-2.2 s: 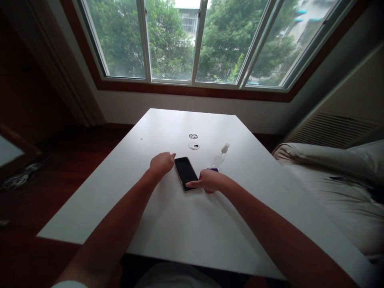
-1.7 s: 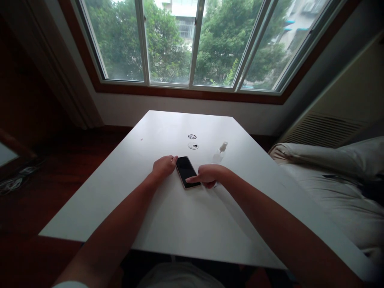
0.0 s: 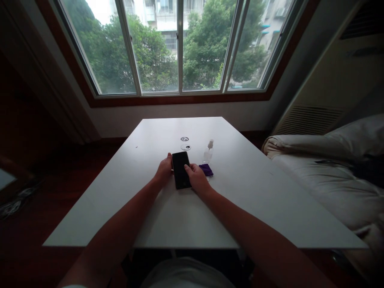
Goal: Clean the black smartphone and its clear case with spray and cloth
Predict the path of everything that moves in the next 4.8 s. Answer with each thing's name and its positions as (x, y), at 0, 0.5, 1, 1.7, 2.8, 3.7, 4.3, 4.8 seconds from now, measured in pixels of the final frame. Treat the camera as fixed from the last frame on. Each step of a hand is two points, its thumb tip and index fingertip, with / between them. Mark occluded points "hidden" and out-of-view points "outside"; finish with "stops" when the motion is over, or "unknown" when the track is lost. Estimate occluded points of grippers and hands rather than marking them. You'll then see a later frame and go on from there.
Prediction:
black smartphone: (181, 170) (177, 180) (178, 181) (175, 180) (177, 170) (176, 178) (195, 171) (186, 175)
left hand: (171, 152)/(176, 162) (179, 156)/(181, 166) (178, 156)/(179, 167) (173, 155)/(175, 165) (168, 151)/(172, 159) (174, 154)/(174, 165) (160, 152)/(161, 164) (161, 160)/(160, 160)
right hand: (184, 165)/(184, 168) (190, 159)/(189, 172) (190, 159)/(192, 170) (188, 157)/(185, 170) (176, 172)/(179, 160) (178, 169)/(184, 158) (196, 156)/(202, 152) (187, 169)/(188, 160)

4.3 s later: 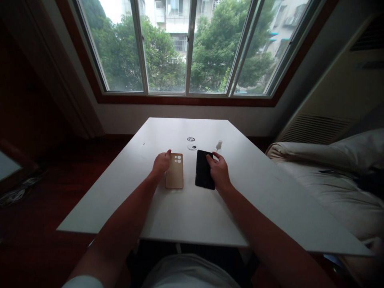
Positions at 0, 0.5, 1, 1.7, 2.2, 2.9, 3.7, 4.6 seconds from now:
black smartphone: (205, 170) (195, 175) (196, 174) (197, 178) stops
yellowish clear phone case: (175, 170) (172, 174) (174, 178) stops
left hand: (171, 150)/(170, 161) (171, 158)/(169, 157) (178, 161)/(177, 161) (180, 163)/(178, 161) (180, 162)/(178, 160) (174, 159)/(173, 158) (173, 161)/(173, 160) (182, 173)/(177, 165)
right hand: (208, 155)/(213, 152) (197, 168)/(198, 159) (196, 167)/(201, 157) (212, 163)/(210, 162) (210, 170)/(216, 170) (211, 162)/(212, 159) (210, 165)/(210, 164) (212, 164)/(216, 169)

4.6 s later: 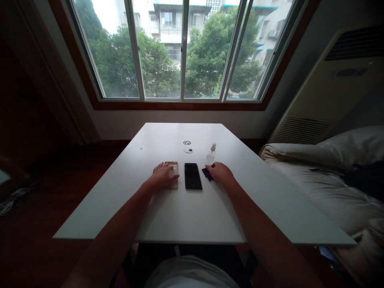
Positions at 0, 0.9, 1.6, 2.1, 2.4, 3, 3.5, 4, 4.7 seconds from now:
small clear spray bottle: (211, 156) (207, 157) (189, 171) (188, 170) (196, 167) (202, 171) (193, 173) (189, 172) (216, 162)
left hand: (179, 176)/(174, 168) (180, 164)/(181, 159) (181, 166)/(183, 164) (180, 161)/(180, 162) (162, 151)/(165, 156) (173, 156)/(171, 160) (176, 163)/(179, 160) (181, 162)/(179, 166) (183, 164)/(183, 161)
right hand: (207, 165)/(211, 170) (202, 158)/(207, 151) (183, 172)/(182, 165) (183, 169)/(182, 162) (191, 165)/(191, 160) (201, 157)/(193, 152) (191, 164)/(188, 157) (182, 174)/(182, 164) (210, 165)/(210, 152)

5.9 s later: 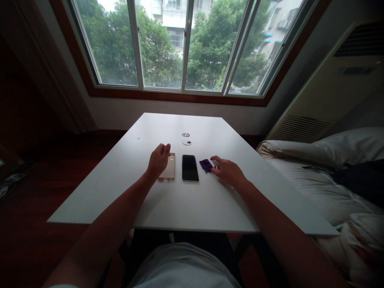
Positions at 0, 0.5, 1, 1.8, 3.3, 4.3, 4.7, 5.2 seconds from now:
small clear spray bottle: (217, 166) (215, 165) (218, 164) (218, 163) (202, 168) (232, 158) (233, 155) (230, 158)
left hand: (169, 145)/(168, 155) (169, 145)/(168, 148) (169, 147)/(168, 147) (168, 148)/(167, 144) (189, 162)/(187, 158) (185, 157)/(185, 153) (168, 151)/(169, 149) (163, 157)/(161, 157)
right hand: (214, 167)/(212, 159) (214, 168)/(210, 158) (216, 166)/(213, 158) (217, 166)/(214, 156) (199, 169)/(197, 156) (230, 153)/(235, 144) (228, 150)/(234, 144) (206, 163)/(210, 164)

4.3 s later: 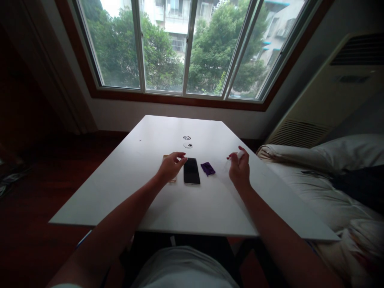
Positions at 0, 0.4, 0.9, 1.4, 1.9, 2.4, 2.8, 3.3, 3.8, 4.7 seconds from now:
yellowish clear phone case: (171, 178) (171, 178) (171, 178) (171, 178) (171, 178) (171, 178) (171, 168) (172, 159) (187, 151) (186, 148)
purple cleaning cloth: (208, 169) (208, 169) (206, 168) (207, 162) (185, 161) (187, 162) (198, 157) (201, 156) (176, 172) (173, 168)
left hand: (188, 160)/(188, 155) (171, 153)/(172, 151) (166, 159)/(163, 159) (166, 162)/(162, 160) (183, 159)/(183, 161) (180, 157)/(180, 159) (166, 160)/(161, 160) (168, 152)/(165, 153) (178, 147)/(181, 152) (170, 141)/(186, 143)
right hand: (232, 157)/(237, 148) (231, 154)/(236, 148) (209, 166)/(212, 167) (208, 165)/(209, 160) (184, 161)/(184, 159) (189, 160)/(188, 158) (200, 154)/(202, 153) (201, 155)/(201, 153) (181, 174)/(173, 170) (182, 174)/(172, 170)

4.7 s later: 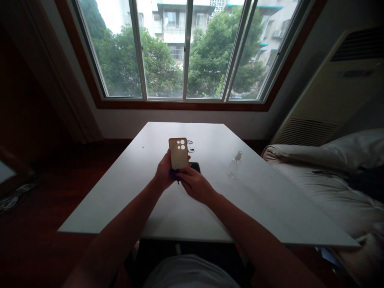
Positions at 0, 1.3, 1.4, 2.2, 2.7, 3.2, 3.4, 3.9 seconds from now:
yellowish clear phone case: (179, 157) (183, 158) (183, 159) (186, 176) (182, 160) (182, 161) (189, 168) (183, 169)
purple cleaning cloth: (175, 174) (179, 174) (179, 177) (204, 159) (180, 176) (186, 176) (197, 164) (195, 165)
left hand: (170, 148)/(186, 149) (173, 150)/(192, 155) (171, 149)/(191, 154) (188, 160)/(200, 170) (172, 151)/(191, 157) (173, 151)/(192, 158) (184, 157)/(195, 164) (186, 158)/(194, 158)
right hand: (183, 180)/(173, 176) (182, 180)/(179, 177) (182, 183)/(177, 179) (203, 162)/(205, 156) (181, 181)/(179, 179) (191, 180)/(185, 176) (199, 167)/(197, 164) (195, 170)/(193, 166)

